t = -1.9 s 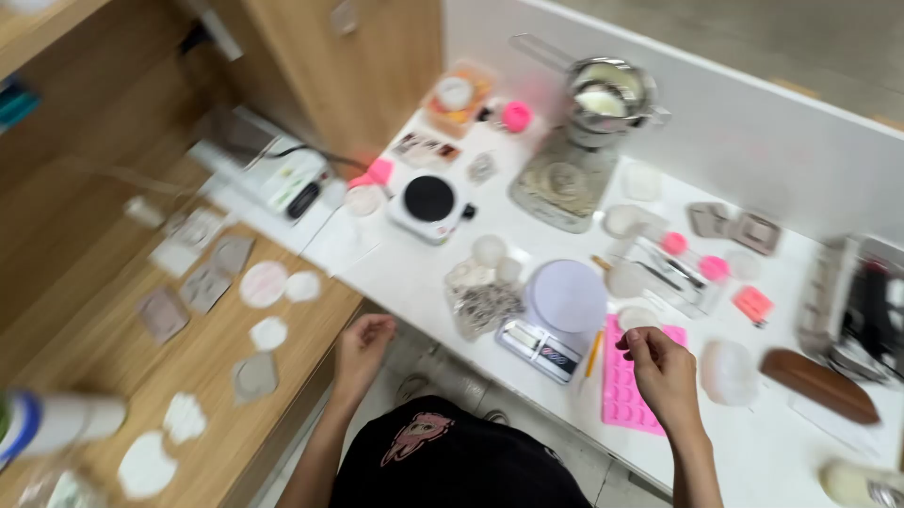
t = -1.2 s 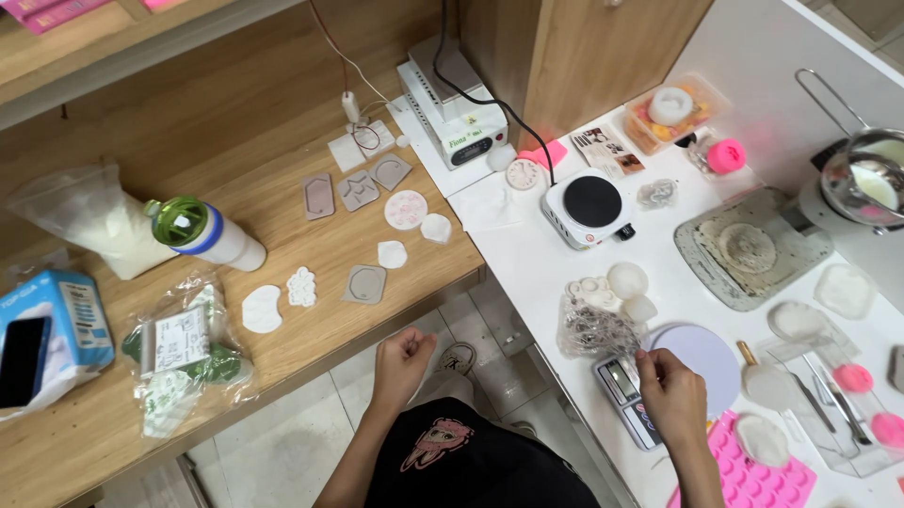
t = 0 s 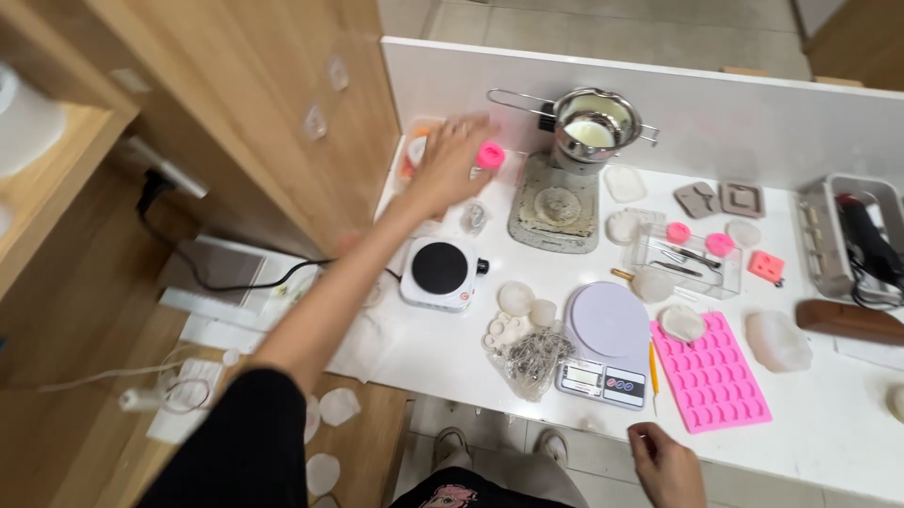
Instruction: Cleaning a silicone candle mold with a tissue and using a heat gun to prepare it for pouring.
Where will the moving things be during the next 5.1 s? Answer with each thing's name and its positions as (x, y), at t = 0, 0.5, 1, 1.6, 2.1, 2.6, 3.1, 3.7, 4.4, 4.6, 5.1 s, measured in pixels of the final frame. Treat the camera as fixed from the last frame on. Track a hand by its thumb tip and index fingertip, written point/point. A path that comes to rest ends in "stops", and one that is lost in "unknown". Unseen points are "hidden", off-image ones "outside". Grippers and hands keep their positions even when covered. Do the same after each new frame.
steel melting pot with wire handle: (595, 124) (595, 123) (589, 111) (453, 172) (431, 240) (410, 265) (381, 289) (390, 281) (418, 253) (432, 250) (433, 250)
left hand: (492, 170)/(497, 126) (512, 121)/(512, 106) (505, 126)/(497, 127) (391, 229)/(383, 228) (375, 301)/(366, 305) (359, 336)/(346, 343) (348, 370)/(334, 381) (360, 358)/(346, 369) (382, 315)/(375, 321) (394, 307)/(387, 311) (395, 302)/(390, 308)
right hand: (634, 437)/(635, 439) (667, 394)/(666, 395) (657, 322)/(655, 323) (605, 314)/(603, 315) (576, 330)/(575, 330) (501, 274)/(499, 260) (482, 267)/(485, 261) (478, 264)/(479, 263) (479, 254)/(482, 277) stops

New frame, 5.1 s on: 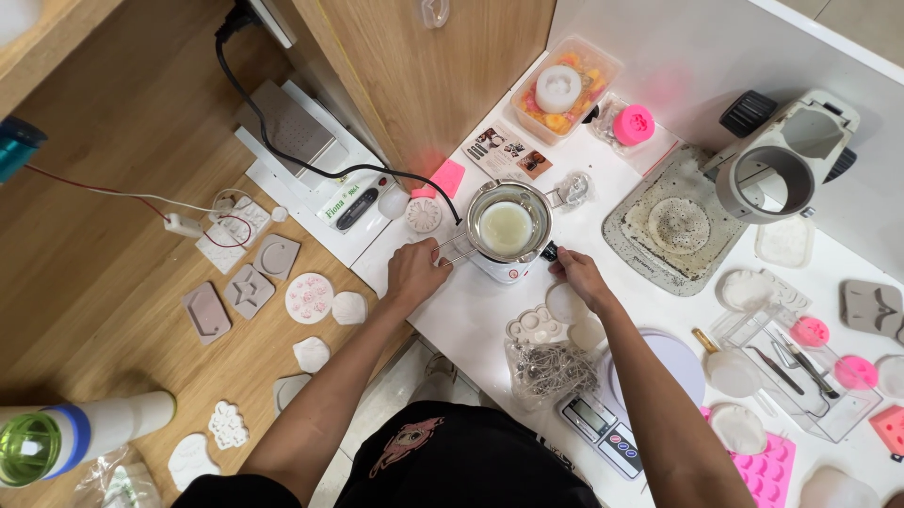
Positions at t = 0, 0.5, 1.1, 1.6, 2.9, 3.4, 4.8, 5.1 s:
round translucent silicone mold: (565, 302) (565, 302) (565, 302) (565, 302) (565, 302) (565, 302) (897, 425) outside
left hand: (440, 263)/(433, 266) (451, 266)/(446, 240) (449, 267)/(445, 241) (450, 271)/(439, 234) (416, 374)/(419, 365) (427, 385)/(433, 374) outside outside
right hand: (561, 247)/(550, 266) (552, 254)/(553, 251) (545, 260)/(554, 248) (545, 261)/(559, 243) (547, 453)/(548, 449) (570, 404)/(575, 397) outside outside

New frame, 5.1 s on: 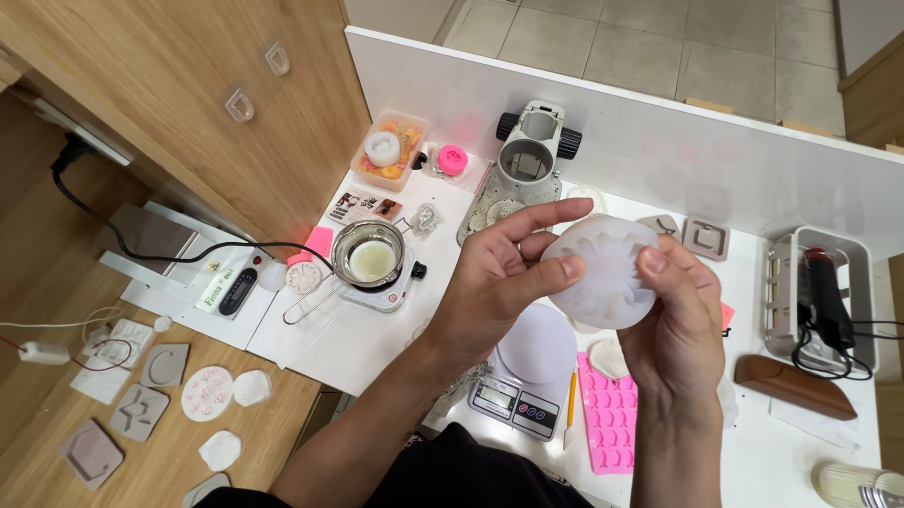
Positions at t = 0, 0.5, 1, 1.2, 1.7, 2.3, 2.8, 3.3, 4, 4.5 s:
round translucent silicone mold: (603, 271) (523, 304) (465, 423) (444, 425) (414, 390) (472, 284) stops
flower-shaped translucent silicone mold: (591, 318) (591, 318) (591, 318) (591, 318) (591, 318) (591, 318) (603, 323) (626, 319) (590, 321) (584, 329)
left hand: (580, 271)/(587, 211) (522, 280)/(518, 265) (447, 409)/(460, 403) (427, 411)/(437, 405) (396, 390)/(401, 377) (470, 286)/(459, 278) (521, 304)/(512, 291) (608, 317)/(606, 296) (575, 323)/(559, 303) (554, 321)/(558, 308)
right hand: (654, 255)/(633, 249) (551, 297)/(556, 286) (494, 426)/(486, 418) (474, 433)/(467, 414) (513, 421)/(503, 437) (578, 353)/(596, 352) (598, 333)/(618, 320) (621, 349)/(652, 302) (589, 353)/(620, 306) (577, 363)/(613, 313)

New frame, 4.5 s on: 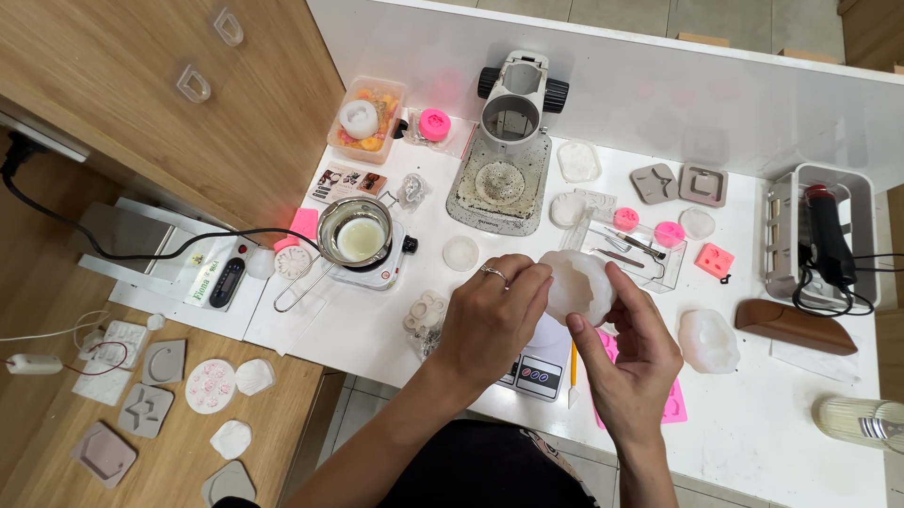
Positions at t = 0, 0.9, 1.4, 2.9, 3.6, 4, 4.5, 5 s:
flower-shaped translucent silicone mold: (576, 288) (557, 272) (495, 254) hidden hidden hidden hidden hidden
left hand: (543, 283)/(546, 269) (343, 405)/(310, 314) (298, 437)/(305, 450) outside outside outside outside outside
right hand: (569, 324)/(604, 269) (563, 293)/(577, 260) (511, 254)/(511, 242) outside/(9, 502) outside outside outside outside

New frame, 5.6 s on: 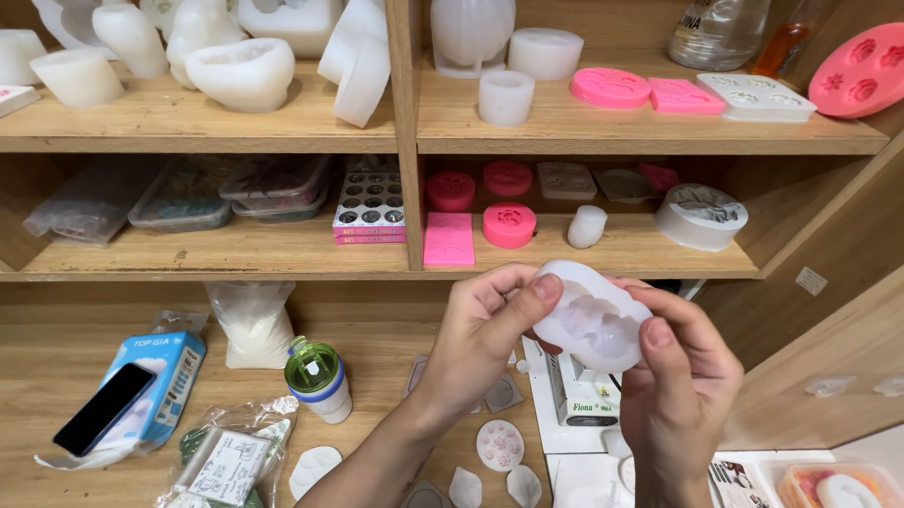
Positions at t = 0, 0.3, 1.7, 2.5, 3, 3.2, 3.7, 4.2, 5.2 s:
white rabbit-shaped silicone mold: (590, 316) (581, 320) (599, 354) (770, 314) (798, 350) (785, 343) (756, 329) (466, 344) outside
left hand: (549, 290)/(570, 296) (535, 291)/(563, 300) (574, 396)/(594, 323) (730, 248)/(771, 268) (793, 263)/(792, 323) (775, 257)/(777, 315) (749, 257)/(747, 303) (425, 317)/(479, 310) outside
right hand: (651, 331)/(635, 295) (645, 337)/(636, 303) (684, 332)/(675, 307) (798, 392)/outside (834, 435)/(869, 400) (822, 425)/(854, 392) (801, 408)/(817, 373) (508, 377)/(505, 357) (114, 489)/(101, 469)

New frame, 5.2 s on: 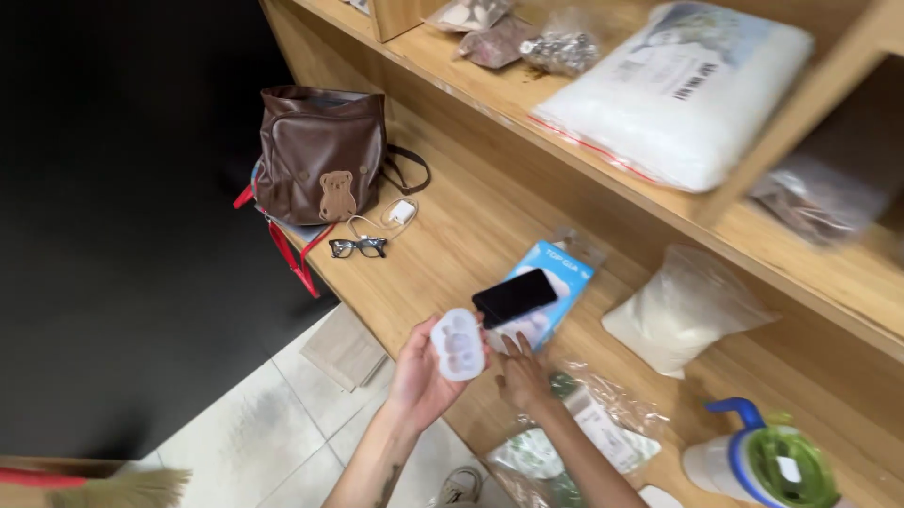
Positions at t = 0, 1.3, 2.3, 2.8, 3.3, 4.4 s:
white rabbit-shaped silicone mold: (458, 344) outside hidden hidden hidden hidden
left hand: (433, 318)/(476, 316) outside unknown
right hand: (505, 382)/(498, 352) outside outside unknown

